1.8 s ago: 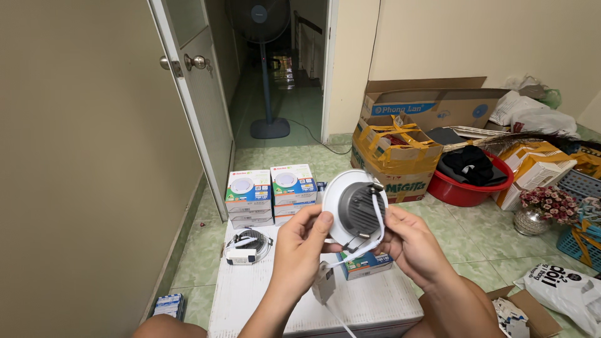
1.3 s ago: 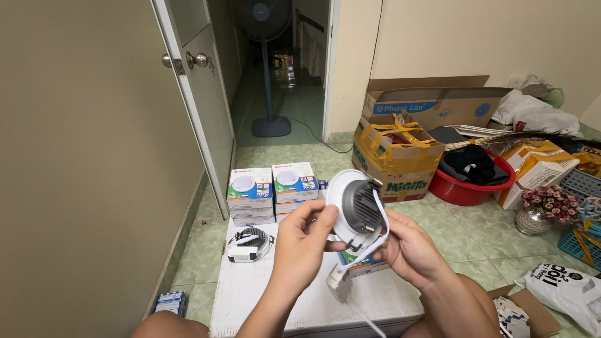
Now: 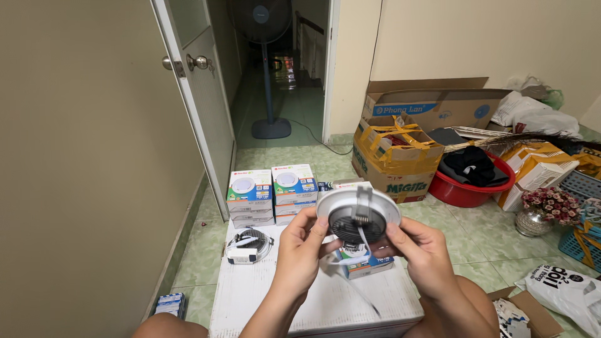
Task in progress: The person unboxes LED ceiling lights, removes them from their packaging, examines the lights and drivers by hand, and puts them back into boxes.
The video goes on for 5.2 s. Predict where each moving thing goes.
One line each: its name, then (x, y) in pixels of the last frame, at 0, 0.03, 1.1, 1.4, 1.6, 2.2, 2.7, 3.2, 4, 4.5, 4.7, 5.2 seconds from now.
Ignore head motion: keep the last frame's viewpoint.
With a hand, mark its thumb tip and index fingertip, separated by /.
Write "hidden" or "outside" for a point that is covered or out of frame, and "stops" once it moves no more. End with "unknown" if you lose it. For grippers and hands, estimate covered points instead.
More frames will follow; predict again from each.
round LED downlight with wired white driver: (358, 216) (358, 217) (327, 256) (320, 280) stops
left hand: (325, 219)/(331, 215) (325, 219)/(331, 215) (341, 307)/(330, 280) (319, 287)/(307, 260) (331, 290)/(310, 261) (340, 305)/(321, 270) (345, 304)/(323, 268) (343, 300)/(335, 271) (348, 312)/(334, 277) (341, 306)/(329, 281) (340, 305)/(330, 279) (325, 304)/(321, 275)
right hand: (388, 226)/(374, 228) (388, 226)/(374, 225) (346, 259)/(345, 260) (334, 287)/(332, 291) (337, 289)/(335, 280) (337, 293)/(333, 266) (332, 292)/(334, 261) (344, 278)/(339, 257) (353, 284)/(329, 266) (337, 287)/(327, 273) (338, 287)/(326, 276) (336, 297)/(336, 270)

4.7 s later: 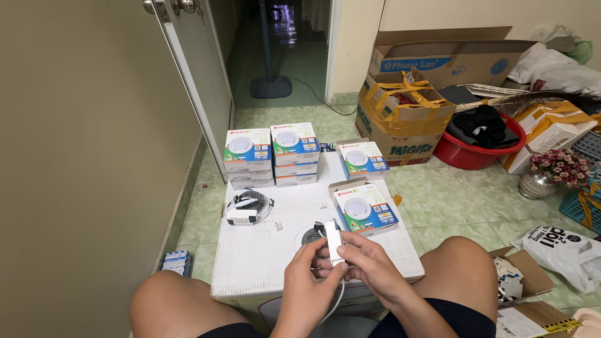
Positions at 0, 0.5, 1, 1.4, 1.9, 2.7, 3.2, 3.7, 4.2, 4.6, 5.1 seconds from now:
left hand: (342, 265)/(332, 241) (327, 264)/(322, 236) (323, 252)/(327, 237) (323, 248)/(339, 246) (322, 254)/(335, 244) (328, 253)/(328, 242) (324, 243)/(323, 227) (330, 246)/(327, 228) (332, 283)/(332, 259) (332, 273)/(321, 249) (345, 260)/(304, 236)
right hand: (339, 248)/(327, 237) (337, 257)/(338, 231) (332, 267)/(338, 232) (328, 270)/(333, 236) (324, 276)/(334, 252) (333, 265)/(338, 239) (347, 249)/(338, 225) (345, 245)/(339, 221) (338, 279)/(337, 258) (347, 267)/(341, 250) (366, 240)/(360, 222)

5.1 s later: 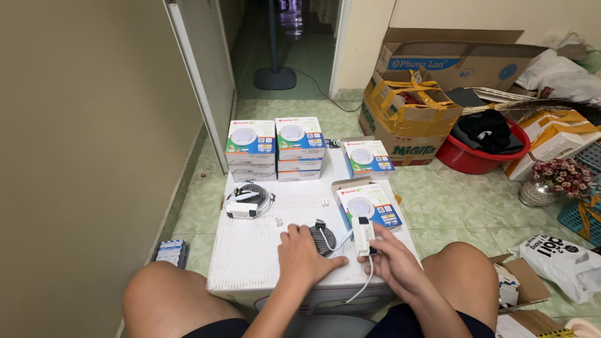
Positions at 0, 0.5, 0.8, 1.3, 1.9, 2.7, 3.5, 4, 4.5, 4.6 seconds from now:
round LED downlight with wired white driver: (322, 241) (331, 257) (338, 254) (336, 264) (336, 263) (337, 267) (328, 268) stops
left hand: (348, 260)/(307, 233) (327, 279)/(333, 238) (350, 258)/(333, 235) (334, 266)/(340, 247) (346, 274)/(337, 246) (345, 279)/(342, 247) (304, 269)/(297, 253) (303, 264)/(284, 238) (302, 295)/(297, 287) (302, 296)/(298, 296)
right hand: (371, 241)/(365, 223) (356, 241)/(355, 227) (354, 245)/(349, 226) (363, 259)/(361, 241) (376, 243)/(358, 241) (361, 255)/(362, 245) (344, 295)/(356, 267) (331, 311)/(317, 250) (329, 302)/(317, 247) (329, 303)/(318, 247)

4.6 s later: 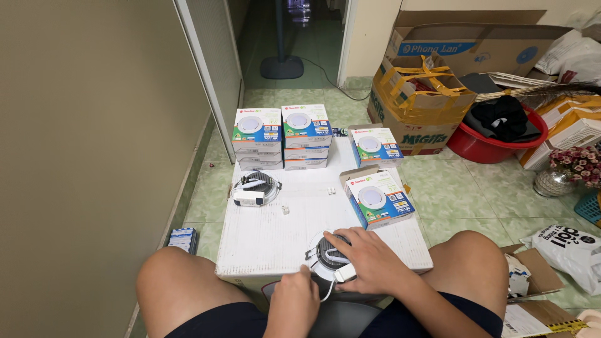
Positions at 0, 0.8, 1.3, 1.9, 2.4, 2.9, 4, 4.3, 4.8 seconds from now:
round LED downlight with wired white driver: (332, 255) (333, 255) (334, 254) (335, 243) (334, 243) (337, 243) (334, 252) (333, 256) (332, 259)
left hand: (310, 282)/(305, 282) (321, 266)/(304, 244) (313, 269)/(308, 255) (324, 254)/(318, 235) (346, 265)/(332, 235) (323, 252)/(320, 224) (332, 258)/(321, 239) (322, 253)/(319, 242) (316, 249)/(318, 239)
right hand: (336, 289)/(325, 234) (335, 286)/(327, 231) (338, 287)/(328, 234) (328, 273)/(339, 223) (334, 286)/(353, 225) (327, 293)/(350, 222) (359, 236)/(351, 229) (355, 245)/(352, 242) (359, 253)/(359, 252)

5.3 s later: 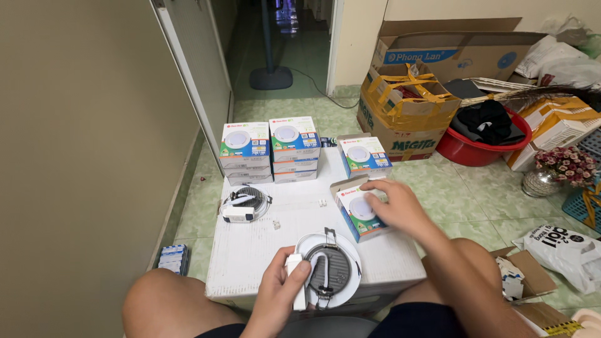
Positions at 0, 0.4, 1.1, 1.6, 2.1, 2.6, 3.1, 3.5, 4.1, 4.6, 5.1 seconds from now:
round LED downlight with wired white driver: (328, 269) (322, 267) (320, 253) (355, 188) (344, 193) (360, 172) (378, 188) (371, 192) (368, 194) (369, 196) (372, 200)
blue and white LED light box: (366, 208) (370, 208) (371, 221) (364, 240) (369, 242) (365, 231) stops
left hand: (307, 264)/(308, 254) (304, 270)/(309, 264) (315, 264)/(308, 244) (359, 183)/(349, 183) (343, 184)/(332, 186) (364, 187)/(345, 177) (377, 209)/(366, 173) (372, 212)/(353, 186) (370, 213)/(347, 192) (370, 211)/(348, 188) (362, 217)/(353, 178)
right hand: (368, 195)/(361, 189) (356, 198)/(366, 173) (366, 217)/(363, 194) (352, 234)/(344, 203) (370, 237)/(364, 210) (369, 226)/(379, 198) (375, 228)/(391, 205) (408, 188)/(401, 177) (392, 189)/(384, 175) (390, 193)/(383, 184) (395, 198)/(403, 203)

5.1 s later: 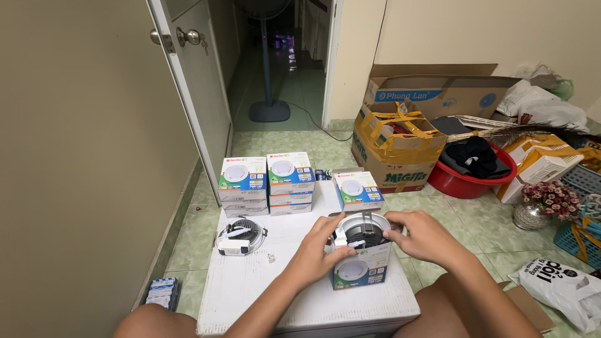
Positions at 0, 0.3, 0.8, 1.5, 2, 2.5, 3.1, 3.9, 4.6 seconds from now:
round LED downlight with wired white driver: (363, 234) (361, 231) (363, 243) (363, 252) (364, 258) (363, 257) hidden hidden hidden
left hand: (354, 250)/(345, 212) (353, 249)/(348, 214) (354, 258)/(347, 235) (359, 257)/(355, 242) (366, 267)/(358, 254) (346, 250)/(344, 228) (348, 258)/(352, 246) (351, 267)/(355, 251) (348, 269)/(353, 249)
right hand: (385, 232)/(393, 236) (386, 230)/(379, 221) (386, 243)/(376, 226) (381, 245)/(379, 245) (380, 250)/(380, 252) (384, 241)/(384, 220) (379, 254)/(371, 243) (377, 263)/(368, 242) (377, 273)/(394, 218)

